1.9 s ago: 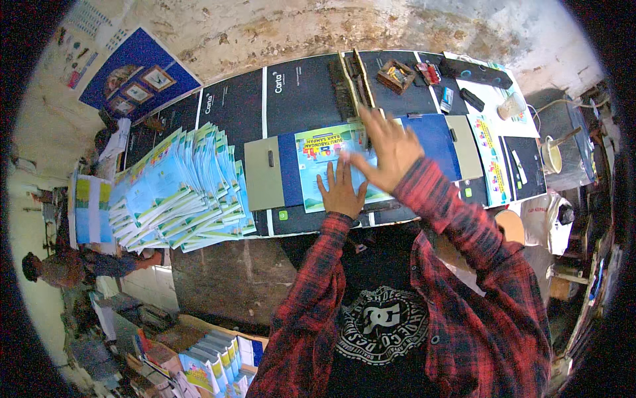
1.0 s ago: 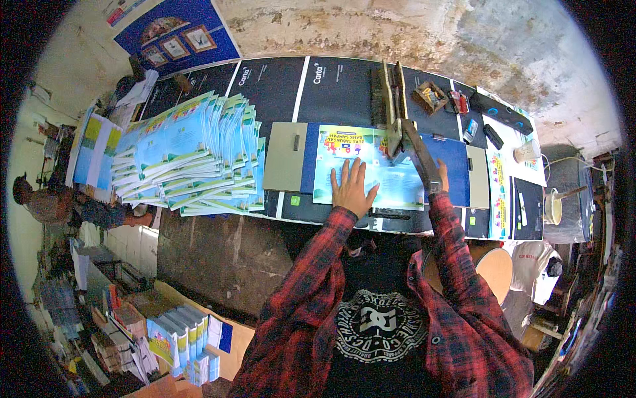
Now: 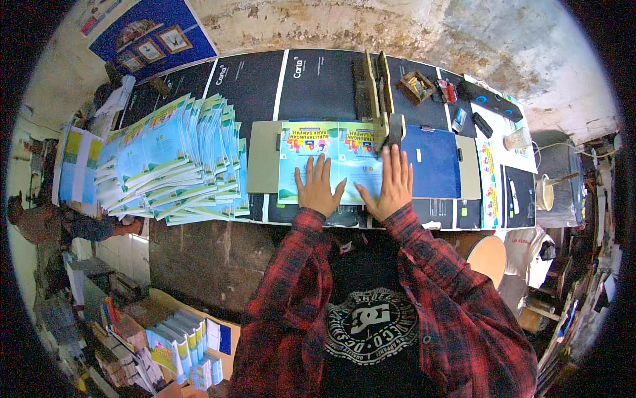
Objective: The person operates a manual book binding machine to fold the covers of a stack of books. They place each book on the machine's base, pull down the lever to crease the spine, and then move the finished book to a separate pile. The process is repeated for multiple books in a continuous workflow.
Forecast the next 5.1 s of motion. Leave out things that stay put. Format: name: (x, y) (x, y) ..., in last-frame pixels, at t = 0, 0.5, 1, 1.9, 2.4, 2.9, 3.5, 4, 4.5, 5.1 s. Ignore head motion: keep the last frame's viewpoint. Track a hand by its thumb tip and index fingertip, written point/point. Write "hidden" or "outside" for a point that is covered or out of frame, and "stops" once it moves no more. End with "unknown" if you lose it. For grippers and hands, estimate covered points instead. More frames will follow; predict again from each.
light blue printed booklet: (336, 163) (335, 162) (152, 131) (154, 149) stops
light blue printed booklet: (489, 182) (489, 182) (489, 182) (487, 172) (484, 178) (486, 180) (464, 219) (399, 185) (407, 188) (399, 180)
metal binding machine lever: (396, 139) (406, 153) stops
left hand: (342, 180)/(325, 158) (290, 156)/(270, 160) (88, 139)/(73, 145) (314, 222)/(302, 208) (299, 227)/(293, 214) (349, 243)/(349, 228) (422, 243)/(418, 202) (349, 183)/(347, 177) (347, 190)/(343, 184) (339, 173)/(339, 166)
right hand: (361, 181)/(387, 143) (434, 126)/(444, 109) (468, 231)/(471, 224) (477, 195)/(489, 193) (476, 178)/(497, 181) (478, 180)/(497, 187) (478, 219)/(481, 217) (393, 155)/(398, 136) (428, 188)/(453, 178) (435, 168)/(443, 160)

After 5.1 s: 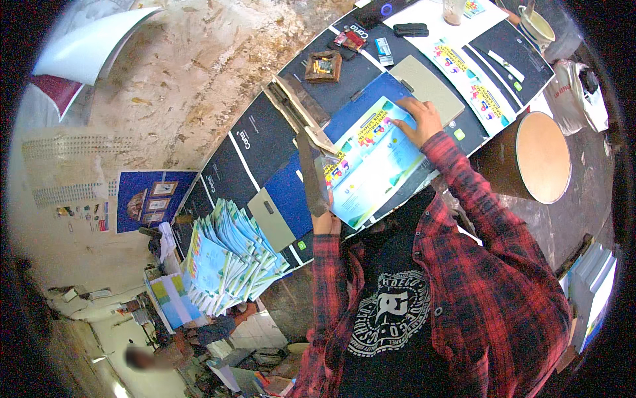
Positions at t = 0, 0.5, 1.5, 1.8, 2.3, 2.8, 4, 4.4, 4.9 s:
light blue printed booklet: (372, 164) (366, 150) (379, 138) (380, 136) (376, 138) (378, 136) (353, 156) (357, 155) (351, 156)
metal binding machine lever: (312, 176) (312, 176) (312, 176) (312, 176) (312, 176) (323, 154) (337, 147) (319, 157) (307, 182)
left hand: (327, 192)/(328, 183) (311, 180)/(319, 177) (324, 167)/(330, 166) (351, 177)/(334, 170) (358, 174)/(336, 164) (358, 174)/(338, 162) (338, 184)/(324, 172) (340, 185)/(326, 173) (333, 185)/(313, 178)
right hand: (398, 122)/(402, 106) (352, 148)/(355, 127) (359, 140)/(369, 108) (358, 144)/(363, 110) (294, 122)/(300, 72) (334, 200)/(326, 160) (314, 126)/(319, 80) (332, 198)/(318, 161) (354, 138)/(351, 99)

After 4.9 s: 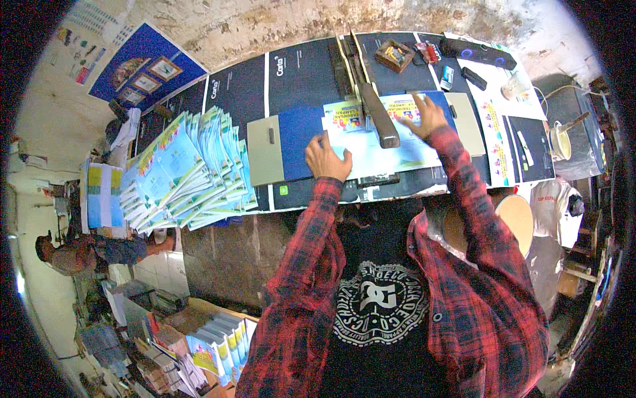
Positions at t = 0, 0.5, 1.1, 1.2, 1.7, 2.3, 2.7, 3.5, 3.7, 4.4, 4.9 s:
light blue printed booklet: (383, 134) (346, 141) (353, 140) (350, 141) (356, 141) (354, 141) (353, 142) (326, 145) (325, 145) (336, 146) (156, 145)
metal binding machine lever: (380, 116) (380, 116) (380, 116) (380, 116) (380, 116) (373, 108) (386, 115) (386, 115) (372, 104) (381, 118) (381, 118)
left hand: (348, 150)/(332, 134) (293, 144)/(295, 148) (297, 143)/(296, 147) (299, 142)/(290, 140) (359, 155)/(339, 136) (358, 155)/(339, 137) (358, 155)/(339, 137) (332, 158)/(314, 141) (332, 157)/(315, 140) (290, 143)/(280, 147) (110, 156)/(105, 165)
right hand: (400, 121)/(413, 92) (364, 154)/(375, 125) (371, 152)/(381, 124) (371, 151)/(383, 124) (357, 90)/(377, 56) (360, 139)/(368, 97) (412, 119)/(421, 116) (382, 81)/(389, 63) (348, 153)/(360, 109) (391, 126)/(397, 104) (478, 171)/(487, 160)

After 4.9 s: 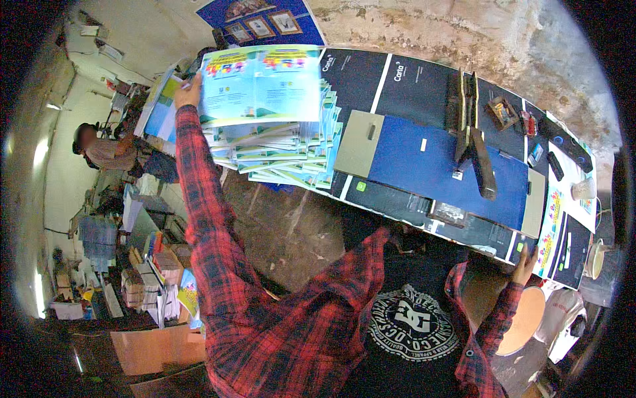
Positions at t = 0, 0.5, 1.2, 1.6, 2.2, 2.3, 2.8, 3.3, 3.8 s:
light blue printed booklet: (258, 85) (257, 105) (261, 98) stops
light blue printed booklet: (550, 224) (550, 224) (550, 225) (554, 243) (480, 231) (475, 216) (484, 196) (482, 186) (482, 186)
left hand: (205, 73)/(194, 79) (268, 101)/(250, 98) (239, 214)/(232, 205) (401, 263)/(418, 231) (441, 215)/(438, 213) (437, 199)/(436, 204) (431, 163)/(437, 165) (437, 161)/(435, 164) (438, 164)/(436, 166)
right hand: (524, 251)/(535, 247) (528, 254)/(543, 249) (537, 234)/(564, 238) (551, 241)/(563, 249) (487, 215)/(492, 208) (481, 194)/(487, 186) (485, 189)/(502, 179) (488, 182)/(505, 172) (490, 183)/(507, 172)

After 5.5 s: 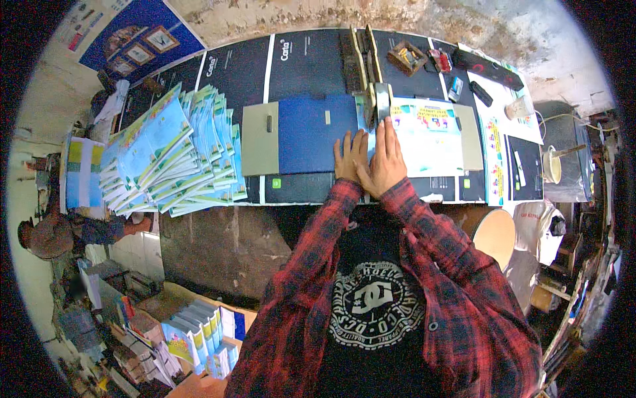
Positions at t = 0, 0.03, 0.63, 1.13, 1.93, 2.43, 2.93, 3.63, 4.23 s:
light blue printed booklet: (412, 137) (412, 137) (407, 135) (389, 134) (386, 135) (383, 136) (343, 137) (351, 136) (357, 136)
metal binding machine lever: (383, 111) (383, 110) (398, 120) (398, 120) (385, 109) (401, 123) stops
left hand: (372, 153)/(363, 132) (372, 154)/(363, 133) (376, 151)/(373, 132) (357, 151)/(353, 133) unknown
right hand: (361, 157)/(383, 121) (363, 156)/(384, 119) (423, 138)/(450, 122) (410, 139)/(433, 120) (362, 156)/(389, 116) (403, 119)/(412, 101) (370, 149)/(391, 124) (374, 149)/(395, 122) (393, 120)/(407, 102)

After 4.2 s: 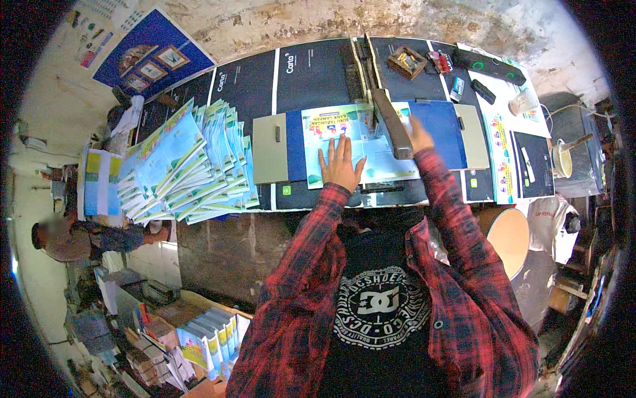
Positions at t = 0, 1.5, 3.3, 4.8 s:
light blue printed booklet: (360, 144) (351, 143) (250, 144) (170, 150)
left hand: (363, 160)/(344, 139) (351, 159)/(335, 139) (195, 151)/(193, 146) (274, 282)/(270, 279)
right hand: (392, 125)/(405, 107) (414, 132)/(421, 122) (458, 160)/(469, 146) (488, 160)/(514, 164)

